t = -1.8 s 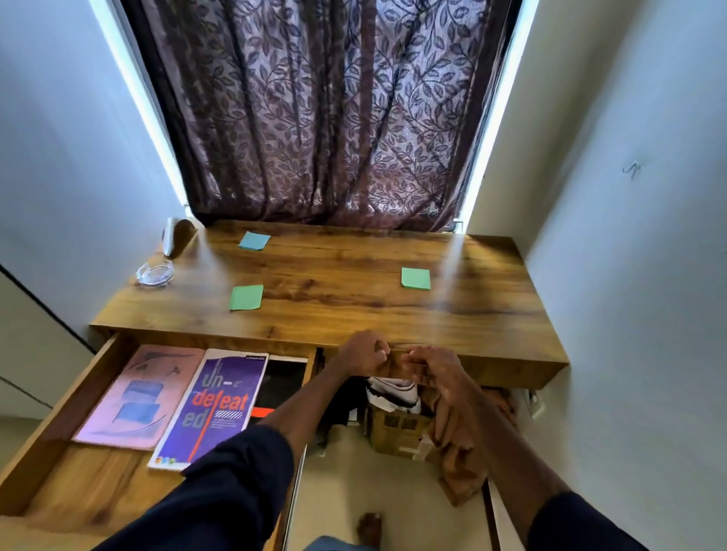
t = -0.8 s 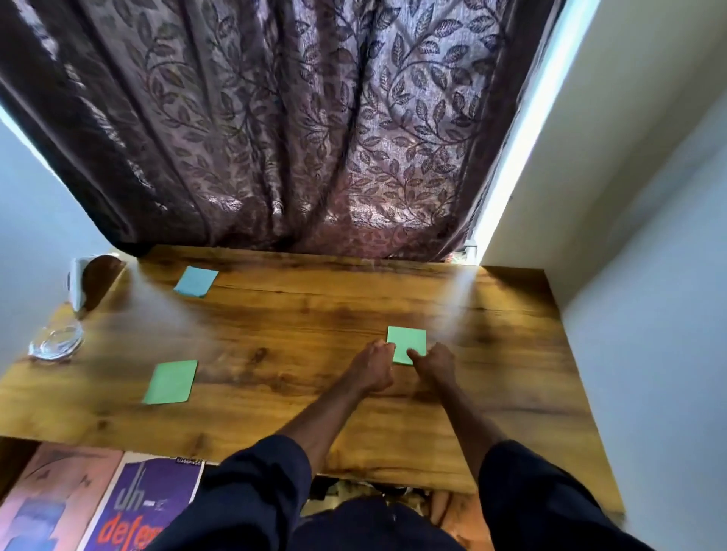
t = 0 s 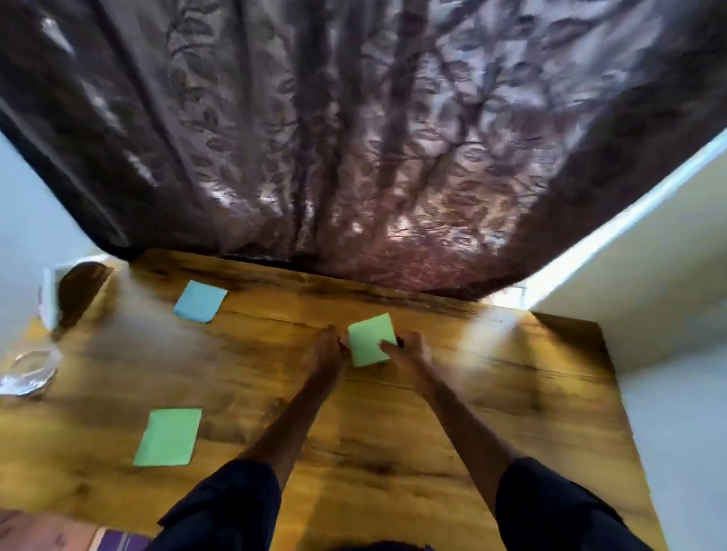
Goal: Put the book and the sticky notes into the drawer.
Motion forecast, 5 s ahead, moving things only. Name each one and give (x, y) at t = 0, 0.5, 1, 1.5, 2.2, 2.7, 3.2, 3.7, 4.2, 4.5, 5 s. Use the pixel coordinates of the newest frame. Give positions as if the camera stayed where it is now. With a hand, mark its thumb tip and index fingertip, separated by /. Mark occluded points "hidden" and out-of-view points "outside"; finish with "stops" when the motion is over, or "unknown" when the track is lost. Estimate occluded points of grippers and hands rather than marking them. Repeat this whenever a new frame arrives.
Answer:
green sticky note pad: (371, 340) (295, 316) (335, 328) (363, 362) (371, 505) outside outside outside outside outside outside
blue sticky note pad: (200, 301) (199, 301) (293, 339) (304, 379) (310, 509) outside outside outside outside outside outside
left hand: (344, 342)/(335, 341) (229, 318)/(214, 307) (289, 346)/(280, 328) (302, 378)/(282, 354) outside/(313, 526) outside outside outside outside outside outside
right hand: (381, 345)/(386, 345) (303, 317)/(309, 316) (341, 328)/(348, 327) (371, 364)/(375, 361) (379, 523)/(374, 511) outside outside outside outside outside outside

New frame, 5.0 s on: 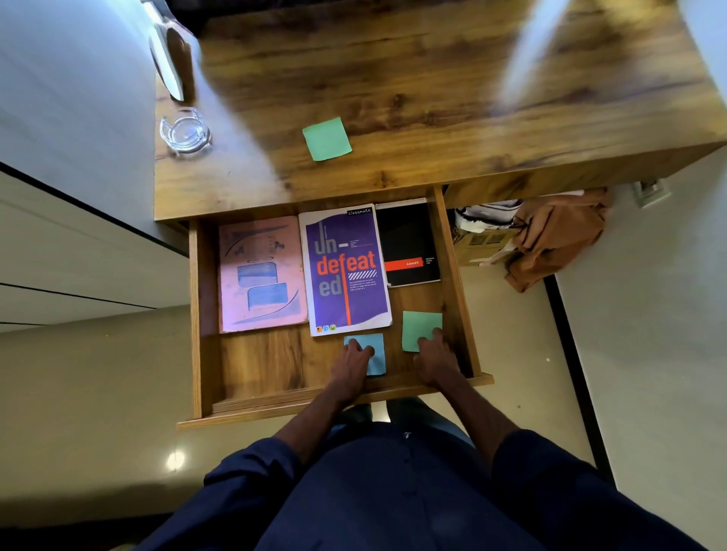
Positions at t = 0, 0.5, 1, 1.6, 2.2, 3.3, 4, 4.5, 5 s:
green sticky note pad: (327, 139) (327, 139) (327, 139) (318, 133) (292, 178) (230, 369) (192, 371) (197, 380) (126, 397)
left hand: (369, 368)/(373, 349) (365, 361)/(368, 342) (302, 252)/(306, 239) (257, 196)/(252, 168) (260, 200)/(252, 169) (255, 341)/(262, 346) (252, 337)/(256, 342) (257, 366)/(251, 365) (280, 366)/(277, 386)
right hand: (415, 357)/(421, 342) (424, 354)/(424, 340) (366, 223)/(356, 217) (319, 148)/(352, 132) (316, 187)/(324, 193) (296, 346)/(301, 342) (293, 340)/(291, 339) (298, 355)/(294, 356) (328, 378)/(318, 395)

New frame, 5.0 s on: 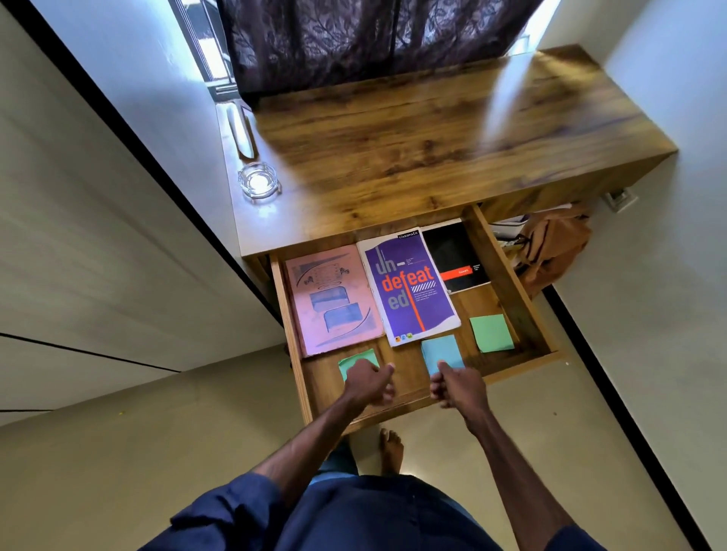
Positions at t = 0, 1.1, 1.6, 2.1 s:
wooden drawer: (406, 318) (394, 281) (378, 259) (366, 256)
left hand: (392, 364)/(389, 385) (377, 305)/(395, 342) (345, 223)/(365, 264) (331, 198)/(349, 238)
right hand: (440, 365)/(433, 384) (431, 286)/(430, 310) (409, 211)/(405, 249) (403, 185)/(390, 227)

